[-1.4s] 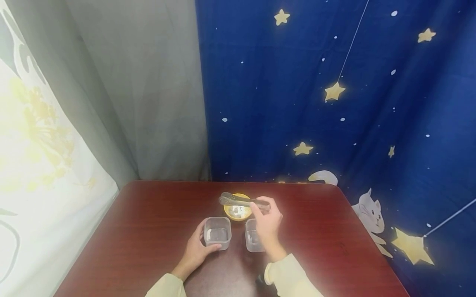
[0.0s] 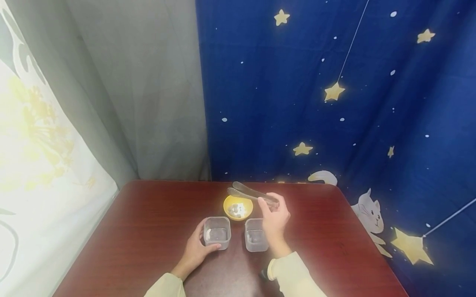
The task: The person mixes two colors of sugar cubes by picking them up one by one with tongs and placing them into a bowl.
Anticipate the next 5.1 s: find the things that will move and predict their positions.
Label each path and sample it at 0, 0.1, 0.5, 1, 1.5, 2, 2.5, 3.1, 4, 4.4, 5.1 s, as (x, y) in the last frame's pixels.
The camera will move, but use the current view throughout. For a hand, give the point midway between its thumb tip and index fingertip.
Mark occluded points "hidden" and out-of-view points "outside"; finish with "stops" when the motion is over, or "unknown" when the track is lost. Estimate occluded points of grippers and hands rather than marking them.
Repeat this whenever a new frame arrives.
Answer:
metal tongs: (253, 195) (252, 196) (242, 210) (237, 218) (230, 228) (229, 227) (230, 218) (228, 225) (227, 226) (227, 225) (229, 220)
right hand: (260, 197) (258, 197) (248, 209) (240, 217) (233, 222) (229, 223) (231, 217) (227, 223) (225, 224) (227, 222) (229, 219)

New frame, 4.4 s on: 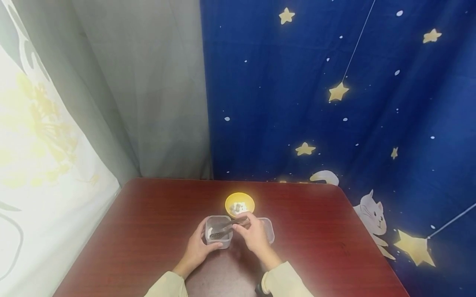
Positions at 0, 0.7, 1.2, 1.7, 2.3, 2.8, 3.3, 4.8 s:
metal tongs: (231, 226) (232, 222) (234, 219) (232, 222) (232, 222) (237, 218) (241, 211) (260, 187)
right hand: (231, 223) (233, 220) (235, 217) (232, 220) (232, 220) (238, 216) (244, 209) (265, 189)

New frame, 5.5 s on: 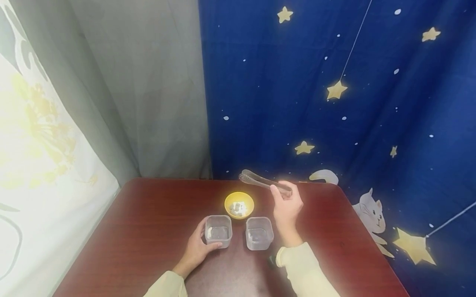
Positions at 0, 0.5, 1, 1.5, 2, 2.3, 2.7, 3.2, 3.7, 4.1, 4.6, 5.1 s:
metal tongs: (266, 183) (262, 185) (256, 193) (248, 200) (239, 215) (234, 219) (232, 222) (230, 225) (232, 227) (232, 226) (232, 222) (236, 217)
right hand: (272, 185) (270, 186) (263, 192) (253, 199) (243, 211) (238, 215) (234, 215) (231, 221) (232, 224) (232, 224) (234, 221) (238, 216)

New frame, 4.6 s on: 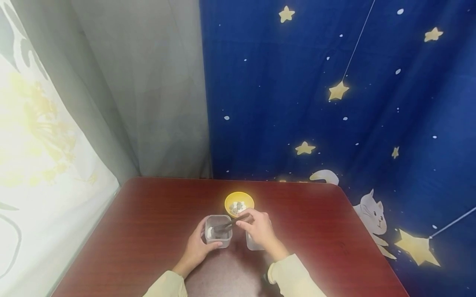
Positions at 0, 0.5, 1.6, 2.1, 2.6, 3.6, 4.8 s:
metal tongs: (232, 222) (236, 217) (246, 197) (254, 187) (259, 183) (263, 189) (268, 205)
right hand: (233, 221) (237, 216) (253, 197) (262, 189) (267, 185) (271, 192) (274, 207)

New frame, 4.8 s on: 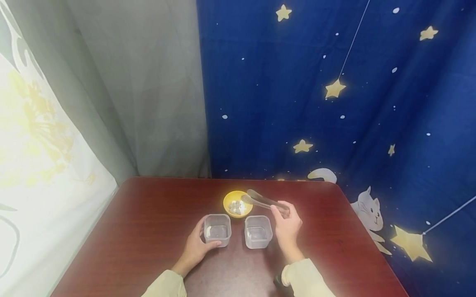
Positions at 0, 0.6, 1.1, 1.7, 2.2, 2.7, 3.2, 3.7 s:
metal tongs: (266, 203) (273, 206) (276, 208) (277, 210) (277, 211) (277, 214) (273, 214) (271, 214)
right hand: (271, 204) (277, 208) (281, 209) (282, 211) (281, 213) (280, 217) (276, 219) (274, 222)

